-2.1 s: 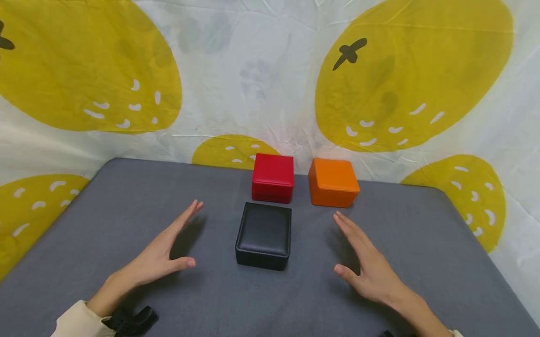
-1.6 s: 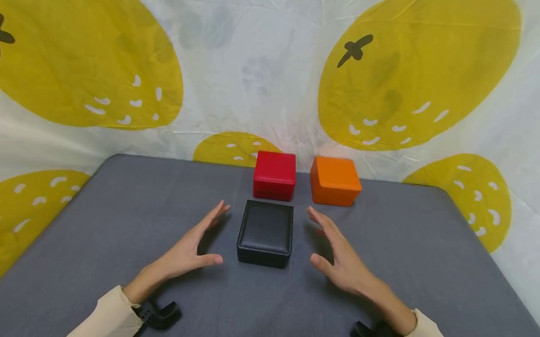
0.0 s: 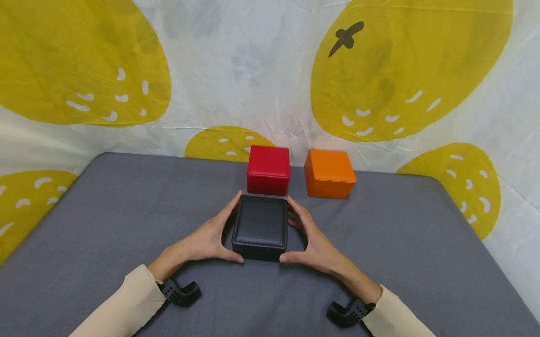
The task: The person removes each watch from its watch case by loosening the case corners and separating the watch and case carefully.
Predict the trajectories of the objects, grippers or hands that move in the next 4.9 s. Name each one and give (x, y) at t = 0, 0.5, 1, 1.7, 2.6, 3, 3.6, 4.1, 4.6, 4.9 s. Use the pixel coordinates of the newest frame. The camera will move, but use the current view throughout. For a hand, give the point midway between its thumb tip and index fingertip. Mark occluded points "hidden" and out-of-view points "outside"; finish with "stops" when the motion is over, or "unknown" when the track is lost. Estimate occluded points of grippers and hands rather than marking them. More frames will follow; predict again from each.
right hand: (289, 228) (289, 227) (288, 226) (290, 218) (292, 200) stops

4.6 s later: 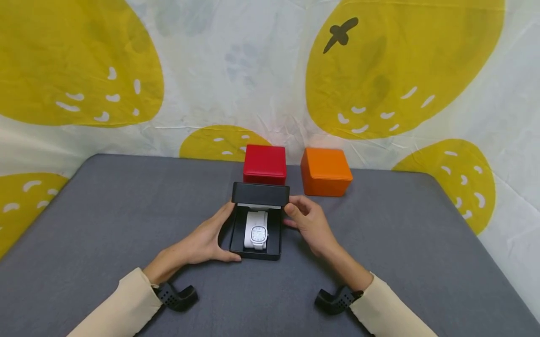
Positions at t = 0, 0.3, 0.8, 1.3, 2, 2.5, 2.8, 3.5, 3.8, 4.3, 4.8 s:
black watch case: (258, 221) (258, 221) (258, 220) (258, 217) (259, 215) (258, 214) (259, 212) stops
right hand: (288, 204) (288, 204) (288, 204) (291, 203) (289, 204) (289, 203) (289, 202) (288, 205) (290, 212) (285, 230) (281, 235)

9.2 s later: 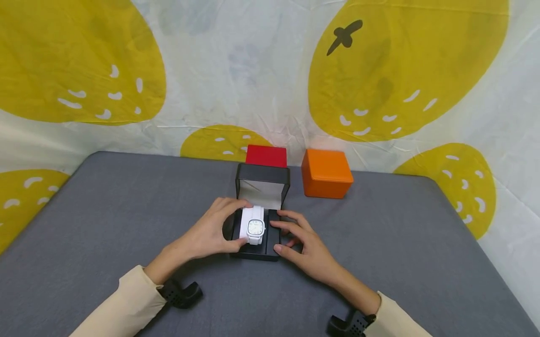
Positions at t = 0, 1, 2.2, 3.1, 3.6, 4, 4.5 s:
white wristwatch: (256, 227) (264, 229) (280, 248) (283, 249) stops
white watch cushion: (250, 224) (257, 225) (273, 241) (272, 241) (269, 242) stops
left hand: (254, 225) (259, 226) (274, 242) (272, 242) (271, 241) stops

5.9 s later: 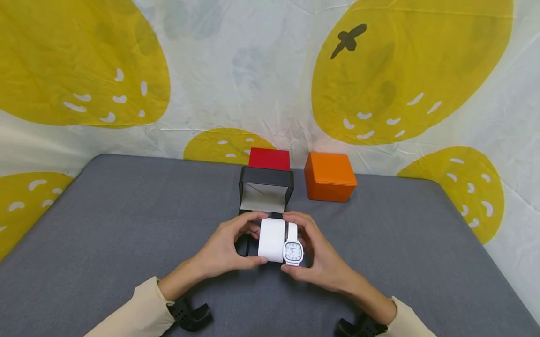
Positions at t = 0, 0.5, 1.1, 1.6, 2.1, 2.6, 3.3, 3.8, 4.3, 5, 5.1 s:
white wristwatch: (294, 249) (294, 250) (316, 245) (335, 242) (361, 239) (364, 241) (358, 250) (350, 249) stops
white watch cushion: (271, 240) (272, 238) (265, 229) (254, 230) (251, 233) (253, 234) (255, 234) stops
left hand: (271, 239) (272, 238) (264, 230) (253, 230) (250, 233) (252, 234) (255, 233) stops
right hand: (289, 243) (291, 244) (314, 241) (334, 236) (362, 232) (364, 236) (356, 246) (354, 243) (345, 247) (308, 262) (304, 263)

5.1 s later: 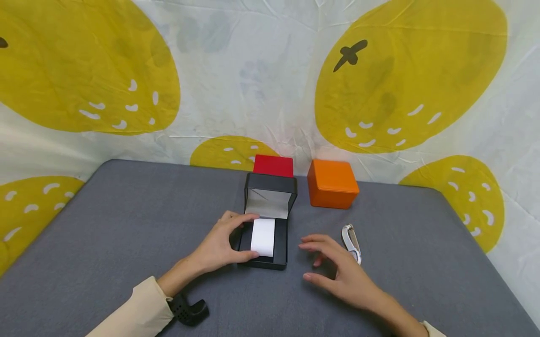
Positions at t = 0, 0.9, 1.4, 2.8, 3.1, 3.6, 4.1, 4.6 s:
left hand: (263, 237) (265, 237) (265, 237) (266, 238) (266, 238) (266, 236) (253, 240) (252, 243)
right hand: (308, 265) (289, 259) stops

